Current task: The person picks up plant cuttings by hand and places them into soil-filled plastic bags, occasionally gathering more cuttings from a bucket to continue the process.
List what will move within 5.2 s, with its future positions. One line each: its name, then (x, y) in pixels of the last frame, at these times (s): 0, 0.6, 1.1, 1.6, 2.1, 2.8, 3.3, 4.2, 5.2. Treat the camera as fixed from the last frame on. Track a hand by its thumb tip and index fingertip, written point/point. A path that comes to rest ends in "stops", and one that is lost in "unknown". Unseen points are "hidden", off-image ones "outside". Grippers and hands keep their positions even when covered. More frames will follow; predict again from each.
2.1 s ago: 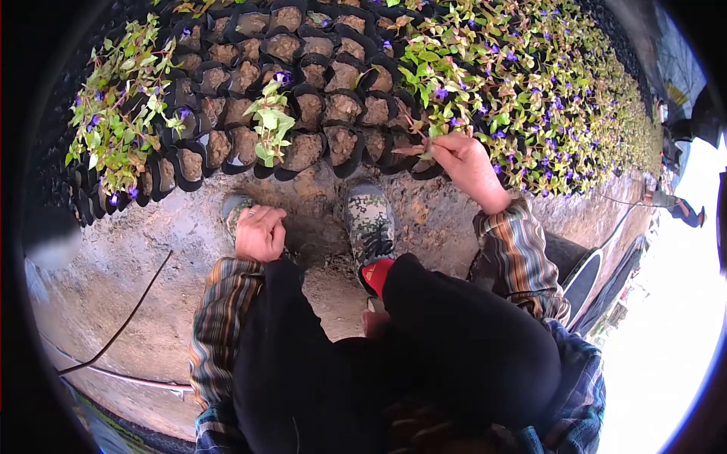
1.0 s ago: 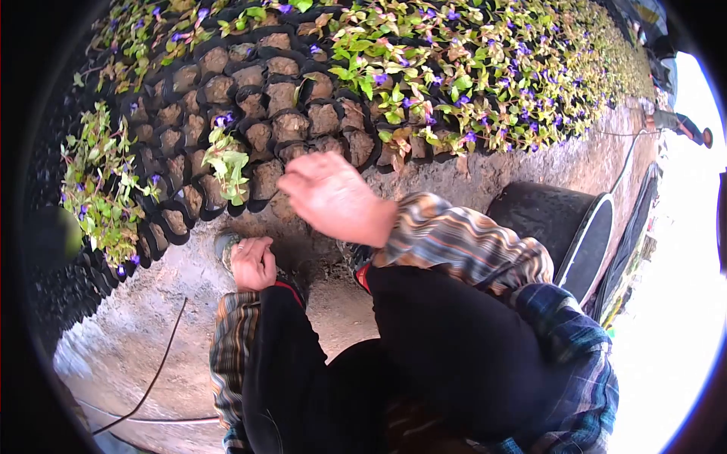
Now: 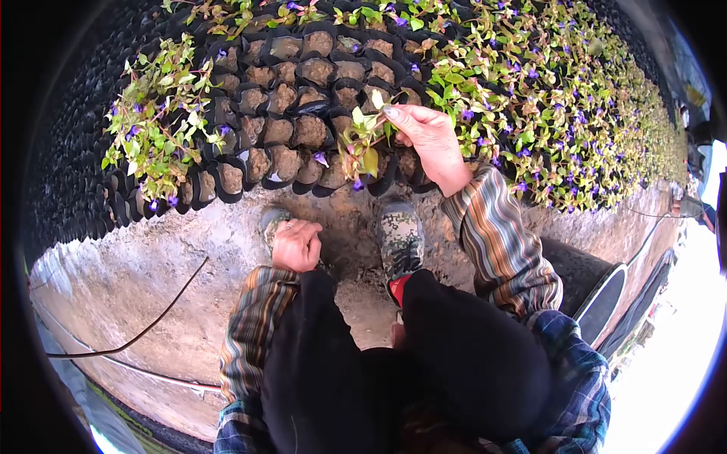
small green cutting: (368, 127) (324, 91) (389, 158) (441, 149) (450, 173) hidden hidden hidden hidden
yellow-green cutting: hidden hidden hidden hidden (339, 79) (339, 79) (367, 125) (437, 163) (441, 168)
thin purple-flowered cutting: hidden hidden hidden hidden hidden (348, 91) (348, 91) (348, 91) (420, 83)
green and orange leafy cutting: (363, 153) (318, 120) (309, 103) stops
right hand: (391, 110)/(383, 111) (362, 79)/(361, 89) (407, 154)/(400, 137) (456, 161)/(455, 153) (456, 182)/(458, 176) (372, 139)/(373, 133) (372, 139)/(373, 138) (437, 153)/(442, 143) (426, 101)/(426, 95)

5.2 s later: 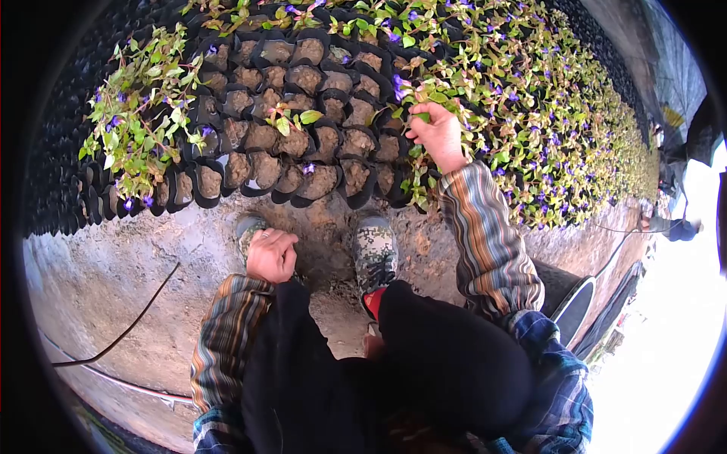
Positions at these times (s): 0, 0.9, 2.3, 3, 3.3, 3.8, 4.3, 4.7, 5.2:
thin purple-flowered cutting: (407, 100) (392, 107) (398, 111) (398, 111) (398, 111) (398, 111) (398, 111) hidden hidden
green and orange leafy cutting: (290, 118) (290, 118) (413, 81) hidden hidden hidden hidden hidden hidden
round-leaved cutting with purple flower: hidden hidden hidden (200, 62) (282, 59) (394, 46) (387, 45) (352, 72) (286, 220)
left hand: (290, 246)/(293, 241) (288, 248)/(291, 241) (283, 259)/(287, 249) (256, 266)/(258, 260) (256, 266)/(258, 260) (256, 265)/(259, 258) (255, 266)/(259, 260) (254, 276)/(258, 270) (254, 278)/(257, 272)
right hand: (411, 118)/(411, 112) (380, 129)/(386, 90) (408, 95)/(421, 77) (191, 92)/(190, 88) (264, 69)/(269, 63) (388, 53)/(391, 51) (383, 52)/(385, 48) (342, 86)/(339, 67) (228, 165)/(226, 151)

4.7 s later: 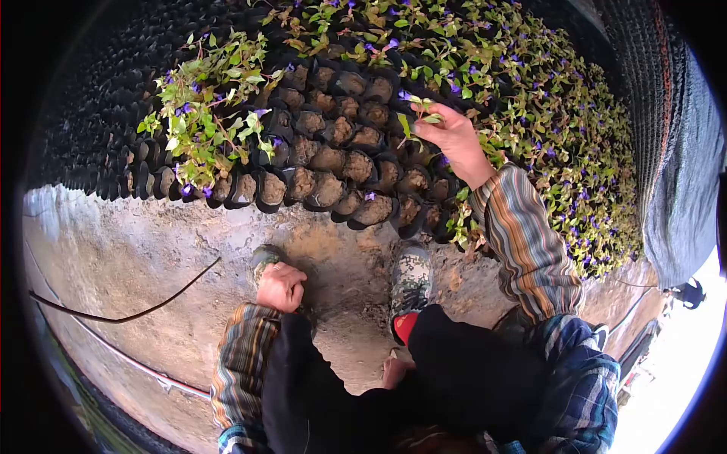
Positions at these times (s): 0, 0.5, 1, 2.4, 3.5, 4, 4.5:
round-leaved cutting with purple flower: (416, 115) (336, 239) stops
pale-leaved cutting: (256, 127) (256, 127) (276, 132) (341, 92) (441, 126) (435, 109) hidden
red-stemmed flowering cutting: hidden hidden hidden (253, 130) (253, 130) (253, 130) (246, 143)
right hand: (413, 128)/(412, 111) (300, 178)/(299, 164) (271, 138)/(275, 131) (340, 100)/(337, 92) (446, 128)/(447, 125) (439, 135)/(434, 123) (251, 138)/(250, 136)

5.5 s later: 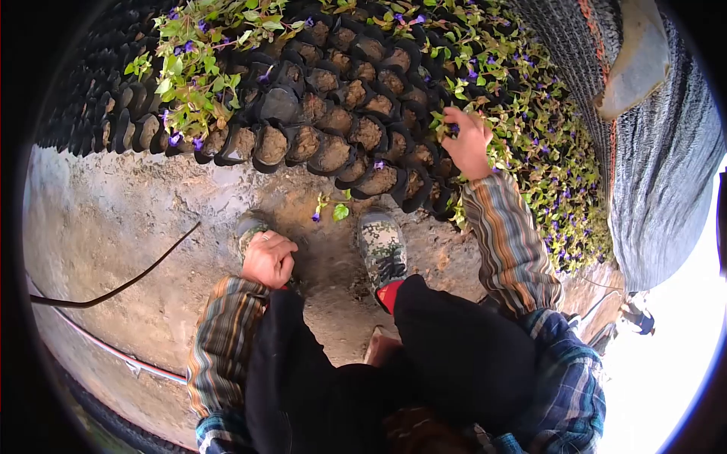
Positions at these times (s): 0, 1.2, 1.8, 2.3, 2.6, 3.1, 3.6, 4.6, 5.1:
leafy purple-flowered cutting: hidden (344, 176) (473, 167) (456, 168) hidden hidden hidden hidden hidden
slender green cutting: hidden hidden hidden hidden (243, 114) (246, 111) (472, 206) hidden hidden
small pale-leaved cutting: hidden hidden hidden hidden hidden hidden hidden (205, 90) (380, 127)
right hand: (444, 138)/(449, 113) (376, 177)/(382, 154) (460, 167)/(463, 164) (452, 174)/(460, 162) (414, 127)/(420, 112) (268, 118)/(267, 113) (466, 207)/(466, 201) (219, 102)/(214, 102) (373, 139)/(371, 136)

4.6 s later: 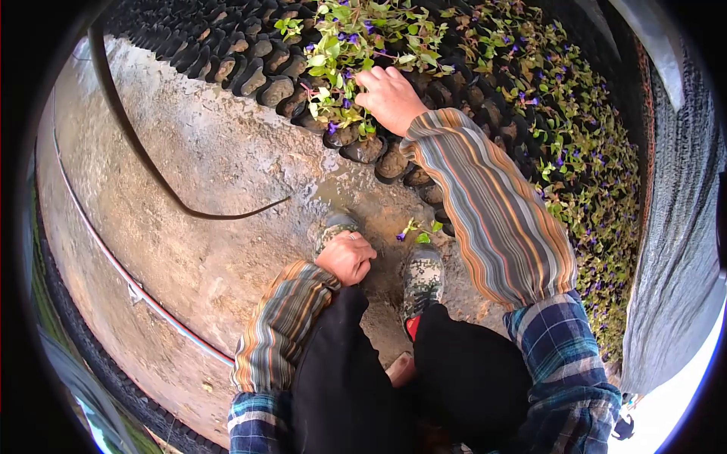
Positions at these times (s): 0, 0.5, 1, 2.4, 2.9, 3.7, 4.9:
small pale-leaved cutting: (359, 85) (487, 183) (503, 235) (502, 246) (502, 246) hidden hidden
pink-stemmed cutting: hidden (382, 152) (382, 152) (518, 187) (514, 216) hidden hidden
left hand: (365, 259)/(371, 256) (366, 262)/(372, 259) (345, 268)/(350, 262) (340, 253)/(343, 252) stops
right hand: (370, 103)/(364, 100) (482, 191)/(480, 188) (499, 240)/(503, 238) (510, 187)/(511, 183) (509, 218)/(514, 215) (507, 227)/(514, 212) (490, 204)/(491, 195)

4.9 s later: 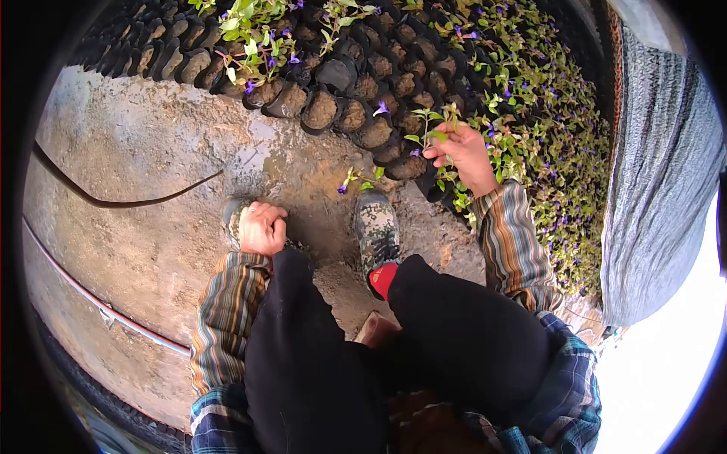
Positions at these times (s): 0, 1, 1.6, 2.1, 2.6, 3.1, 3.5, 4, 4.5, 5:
bright green flowering cutting: (427, 132) (416, 166) stops
short green cutting: hidden hidden (424, 78) (447, 143) hidden hidden hidden hidden hidden hidden
broad-leaved red-stemmed cutting: hidden hidden hidden hidden hidden (271, 50) (433, 98) (459, 128) (458, 134) (458, 134)
right hand: (431, 140)/(431, 130) (404, 112)/(403, 101) (421, 82)/(421, 71) (449, 139)/(449, 141) (418, 124)/(417, 116) (282, 52)/(282, 50) (439, 98)/(437, 92) (465, 121)/(467, 122) (463, 115)/(464, 107) (465, 138)/(472, 146)

